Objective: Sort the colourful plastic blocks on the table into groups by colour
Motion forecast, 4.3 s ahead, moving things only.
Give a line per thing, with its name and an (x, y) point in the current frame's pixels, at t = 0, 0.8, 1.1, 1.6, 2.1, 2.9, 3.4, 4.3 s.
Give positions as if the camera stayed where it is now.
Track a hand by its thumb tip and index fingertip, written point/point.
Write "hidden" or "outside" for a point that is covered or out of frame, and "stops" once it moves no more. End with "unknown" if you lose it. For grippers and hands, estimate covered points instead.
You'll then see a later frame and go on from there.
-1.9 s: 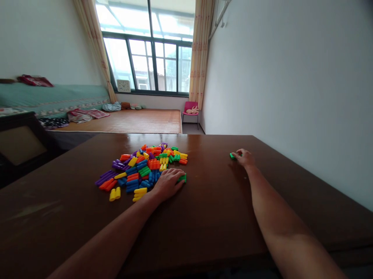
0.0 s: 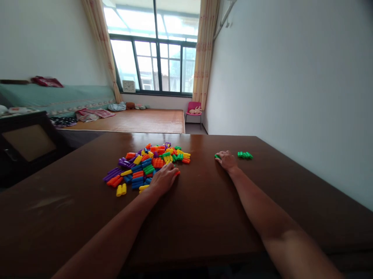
green plastic block: (217, 157) (230, 155) (235, 154) stops
green plastic block: hidden hidden hidden hidden (181, 179) (219, 161) (241, 152) hidden
orange plastic block: (177, 174) (181, 169) (191, 164) stops
left hand: (177, 174)/(179, 174) (178, 176)/(183, 178) (169, 168)/(173, 163) (178, 171)/(180, 164) (172, 170)/(178, 169) (174, 173)/(179, 174) stops
right hand: (216, 159)/(216, 156) (228, 154)/(229, 152) (196, 163)/(191, 159) (188, 169)/(184, 168) (182, 176)/(178, 172) (219, 158)/(220, 156) (240, 153)/(240, 149) (223, 150)/(221, 147)

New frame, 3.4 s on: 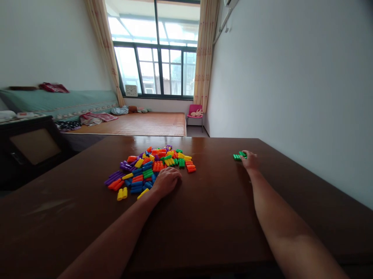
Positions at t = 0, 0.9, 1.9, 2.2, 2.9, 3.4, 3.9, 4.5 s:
green plastic block: hidden hidden (191, 172) (212, 169) (236, 152) (253, 153) hidden hidden
green plastic block: (148, 174) (148, 174) (148, 174) (148, 174) (148, 174) (148, 174) (148, 174) (159, 173)
yellow plastic block: (143, 193) (143, 193) (143, 193) (143, 193) (143, 193) (143, 193) (143, 193) (144, 201)
left hand: (177, 178)/(182, 180) (175, 176)/(180, 178) (175, 177)/(180, 179) (175, 177)/(180, 179) (175, 177)/(180, 179) (175, 177)/(180, 179) (174, 177)/(180, 179) (147, 168)/(149, 167)
right hand: (241, 155)/(242, 152) (225, 153)/(223, 150) (196, 171)/(193, 171) (219, 157)/(218, 157) (234, 152)/(236, 152) (252, 154)/(255, 155) (253, 151)/(251, 153) (201, 165)/(199, 165)

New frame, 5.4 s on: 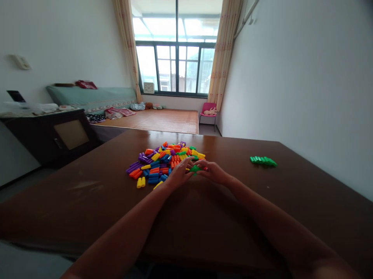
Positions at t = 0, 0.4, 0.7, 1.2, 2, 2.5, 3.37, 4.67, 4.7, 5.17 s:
green plastic block: (195, 168) (233, 162) (236, 164) (261, 167) stops
green plastic block: hidden hidden hidden hidden hidden hidden (205, 163) (219, 173) (218, 173) (222, 174)
green plastic block: hidden hidden hidden hidden hidden hidden (182, 165) (209, 174) (210, 174) (214, 173)
left hand: (192, 173)/(195, 159) (192, 175)/(199, 170) (192, 175)/(198, 175) (194, 177)/(199, 180) (184, 166)/(189, 166) (182, 169)/(182, 170) (175, 166)/(177, 165) (210, 179)/(211, 173) (210, 179)/(211, 173) (214, 180)/(213, 168)
right hand: (198, 173)/(195, 167) (233, 161)/(235, 160) (235, 167)/(233, 162) (259, 172)/(264, 169) (255, 164)/(255, 164) (203, 169)/(200, 169) (208, 160)/(208, 159) (219, 179)/(215, 170) stops

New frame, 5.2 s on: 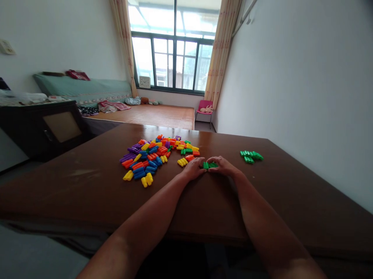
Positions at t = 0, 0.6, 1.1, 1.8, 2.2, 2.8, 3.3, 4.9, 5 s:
green plastic block: (213, 165) (259, 163) (260, 164) hidden hidden hidden hidden hidden hidden
green plastic block: (206, 165) (255, 162) (253, 160) hidden hidden hidden hidden hidden hidden
orange plastic block: (189, 157) (189, 157) (189, 157) (189, 157) (189, 157) (189, 157) (189, 157) (189, 157) (196, 162)
left hand: (205, 171)/(205, 160) (202, 169)/(205, 164) (199, 167)/(202, 165) (197, 161)/(201, 158) (173, 152)/(174, 149) (164, 149)/(165, 149) (172, 150)/(174, 149) (198, 160)/(199, 158) (194, 158)/(196, 156)
right hand: (210, 171)/(207, 164) (258, 165)/(263, 160) (263, 167)/(262, 163) (257, 159)/(255, 152) (248, 156)/(244, 152) (246, 156)/(242, 153) (244, 155)/(240, 152) (204, 160)/(206, 157) (207, 157)/(209, 154)

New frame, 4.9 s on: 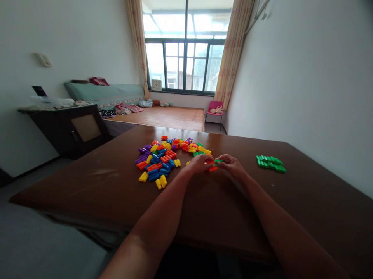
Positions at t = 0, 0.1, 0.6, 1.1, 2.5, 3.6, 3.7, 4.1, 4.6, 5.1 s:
green plastic block: (218, 161) (219, 159) (225, 167) (228, 165) (222, 169) (227, 169) (228, 167) (236, 165) (288, 165) (281, 164)
orange plastic block: (213, 168) (209, 165) (206, 163) stops
left hand: (212, 163)/(212, 161) (207, 161)/(209, 158) (197, 157)/(199, 156) (196, 159)/(195, 159) (215, 165)/(214, 166) stops
right hand: (218, 163)/(220, 160) (221, 160)/(223, 158) (224, 166)/(225, 164) (227, 169)/(225, 165) (221, 173)/(219, 169) (224, 173)/(223, 165) (225, 172)/(224, 165) (236, 170)/(235, 164) (284, 169)/(281, 162) (278, 165)/(282, 162)

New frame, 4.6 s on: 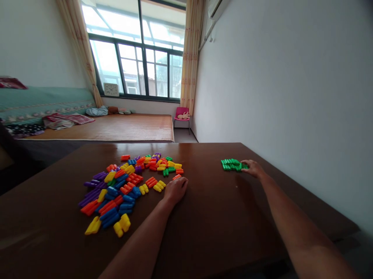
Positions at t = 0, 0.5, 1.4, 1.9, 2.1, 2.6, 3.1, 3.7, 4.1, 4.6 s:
green plastic block: hidden hidden hidden hidden hidden hidden hidden hidden (165, 179) (184, 166)
green plastic block: (166, 173) (166, 173) (166, 173) (166, 173) (166, 174) (166, 176) (165, 181) stops
left hand: (187, 182)/(187, 184) (187, 182)/(188, 184) (160, 175)/(161, 174) (165, 189)/(166, 191) (162, 187)/(164, 188) (158, 186)/(159, 187) (157, 185)/(159, 187) stops
right hand: (242, 170)/(240, 164) (238, 167)/(240, 164) (177, 175)/(174, 174) (165, 171)/(169, 170) (162, 177)/(166, 173) (173, 177)/(171, 174) (171, 181)/(166, 175) (169, 181)/(163, 172) (164, 177)/(166, 176) (184, 171)/(181, 169)

